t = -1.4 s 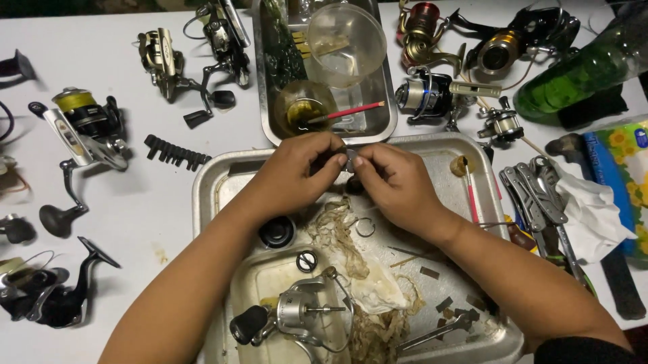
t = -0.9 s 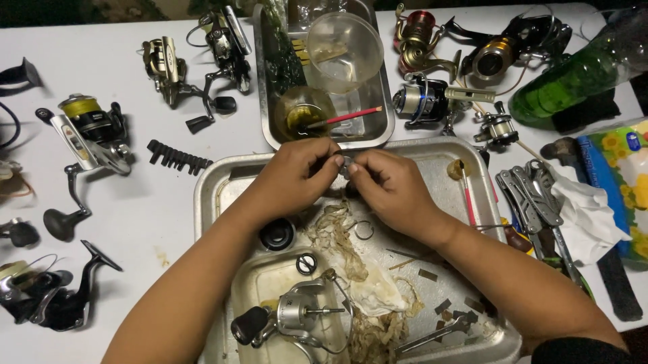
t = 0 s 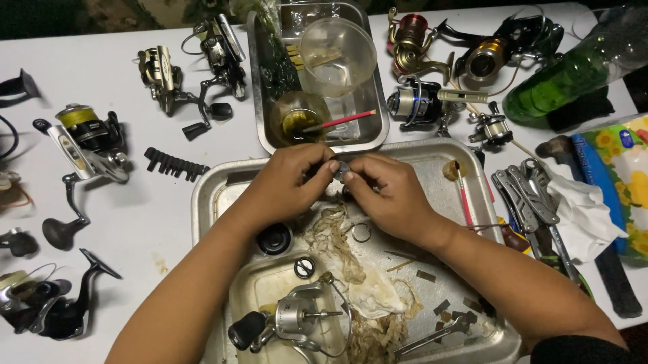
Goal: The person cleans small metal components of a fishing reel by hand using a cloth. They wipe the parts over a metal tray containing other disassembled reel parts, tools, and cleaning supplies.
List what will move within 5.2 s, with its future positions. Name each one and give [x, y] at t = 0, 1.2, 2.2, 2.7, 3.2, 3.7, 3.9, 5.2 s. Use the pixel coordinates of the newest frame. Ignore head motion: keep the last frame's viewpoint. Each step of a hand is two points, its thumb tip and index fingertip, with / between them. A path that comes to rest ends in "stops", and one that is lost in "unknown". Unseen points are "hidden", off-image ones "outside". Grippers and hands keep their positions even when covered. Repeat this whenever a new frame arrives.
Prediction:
small grey metal washer: [342, 171] [342, 173] [342, 171] [344, 173] [343, 174] [342, 169] [352, 154] [349, 166]
left hand: [335, 167]/[333, 174] [335, 172]/[335, 171] [337, 179]/[332, 176] [338, 184]/[333, 185] [338, 174]/[333, 181] [334, 163]/[333, 172] [333, 155]/[335, 161] [338, 172]/[339, 171]
right hand: [346, 173]/[344, 181] [350, 169]/[346, 182] [350, 167]/[347, 182] [350, 167]/[348, 181] [351, 167]/[350, 179] [347, 171]/[345, 179] [363, 155]/[358, 166] [356, 162]/[354, 177]

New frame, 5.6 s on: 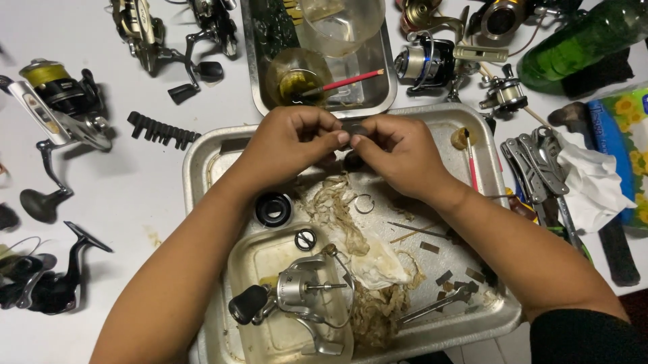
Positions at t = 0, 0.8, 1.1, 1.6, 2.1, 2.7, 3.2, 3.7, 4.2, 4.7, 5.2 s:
small grey metal washer: [355, 132] [348, 128] [348, 132] [348, 136] [348, 138] [348, 137] [349, 137] [347, 138] stops
left hand: [342, 139]/[344, 135] [337, 133]/[340, 132] [340, 136]/[338, 139] [340, 138]/[336, 144] [338, 137]/[336, 146] [341, 144]/[339, 145] [342, 143]/[337, 147] [341, 144]/[336, 148] [340, 144]/[331, 151] [340, 143]/[333, 150] [335, 138]/[326, 152]

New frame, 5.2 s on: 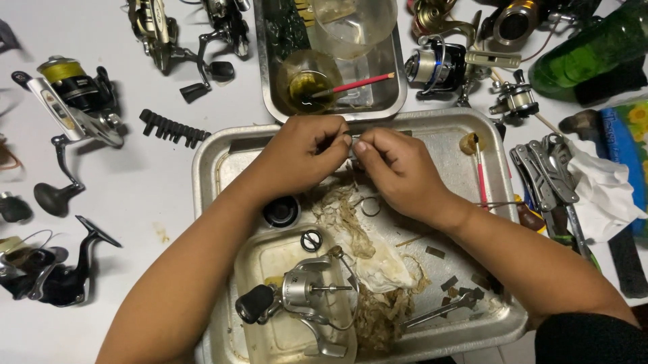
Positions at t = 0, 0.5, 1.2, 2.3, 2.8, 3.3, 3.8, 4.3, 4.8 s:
small grey metal washer: [353, 144] [353, 144] [355, 142] [355, 128] [364, 131] [363, 148] [359, 136] [356, 136] [355, 144]
left hand: [344, 139]/[334, 154] [347, 150]/[337, 159] [348, 147]/[341, 153] [347, 124]/[344, 137] [346, 137]/[349, 142] [354, 149]/[354, 149] [349, 140]/[352, 139] [348, 146]/[349, 144] [347, 144]/[346, 151]
right hand: [359, 143]/[357, 158] [358, 146]/[357, 163] [361, 143]/[356, 159] [364, 131]/[360, 129] [377, 130]/[373, 136] [372, 138]/[366, 147] [364, 141]/[363, 148] [364, 131]/[361, 141] [360, 140]/[363, 156]

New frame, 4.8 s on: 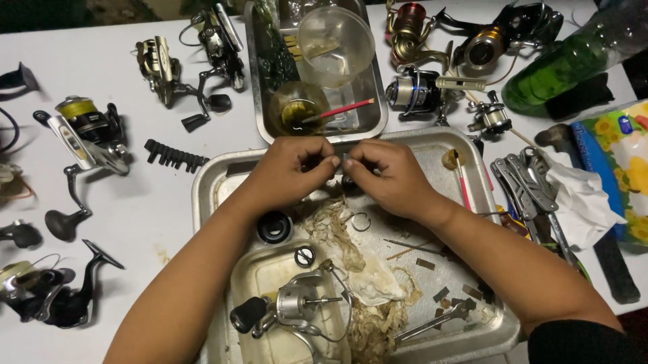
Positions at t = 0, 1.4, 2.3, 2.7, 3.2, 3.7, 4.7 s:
left hand: [334, 162]/[334, 168] [337, 163]/[339, 156] [333, 158]/[335, 154] [336, 159]/[338, 152] [333, 151]/[334, 156] [336, 165]/[333, 167] [336, 162]/[334, 171]

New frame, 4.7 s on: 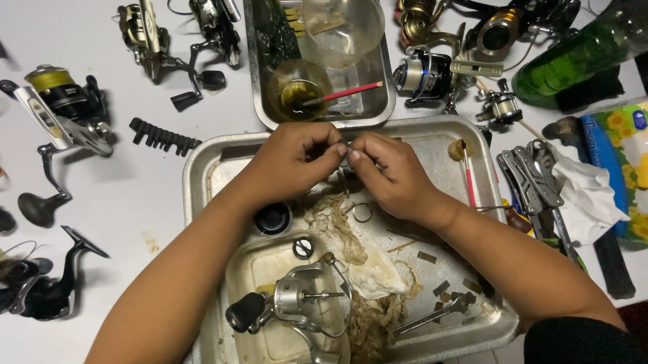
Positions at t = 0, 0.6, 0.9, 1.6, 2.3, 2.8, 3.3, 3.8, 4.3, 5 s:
left hand: [341, 151]/[338, 161] [338, 149]/[333, 162] [340, 149]/[334, 160] [340, 147]/[332, 155] [338, 147]/[331, 155] [341, 151]/[337, 153] [341, 147]/[341, 148] [343, 149]/[336, 161] [343, 144]/[340, 145] [343, 154]/[340, 155]

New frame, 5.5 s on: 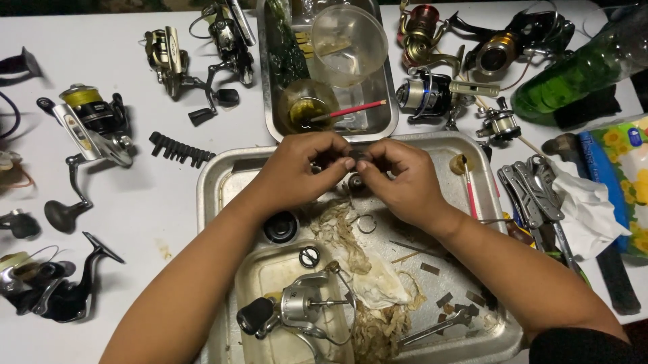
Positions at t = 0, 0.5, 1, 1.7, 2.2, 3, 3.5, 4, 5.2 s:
small grey metal washer: [359, 158] [353, 161] [351, 161] [350, 165] [354, 163] [354, 158] [352, 164] [354, 161] [364, 143]
small dark scrap of abrasive cloth: hidden hidden hidden hidden hidden hidden [347, 146] [350, 150] [331, 125]
left hand: [351, 161]/[350, 160] [348, 166]/[343, 167] [346, 161]/[342, 171] [344, 163]/[338, 176] [348, 164]/[344, 171] [348, 163]/[347, 166] [345, 154]/[341, 165] [348, 157]/[345, 166] [337, 135]/[339, 148]
right hand: [360, 162]/[363, 165] [359, 157]/[356, 169] [357, 158]/[355, 171] [356, 163]/[352, 176] [362, 159]/[358, 172] [363, 152]/[359, 167] [359, 160]/[357, 168] [358, 161]/[360, 174] [372, 149]/[367, 161]

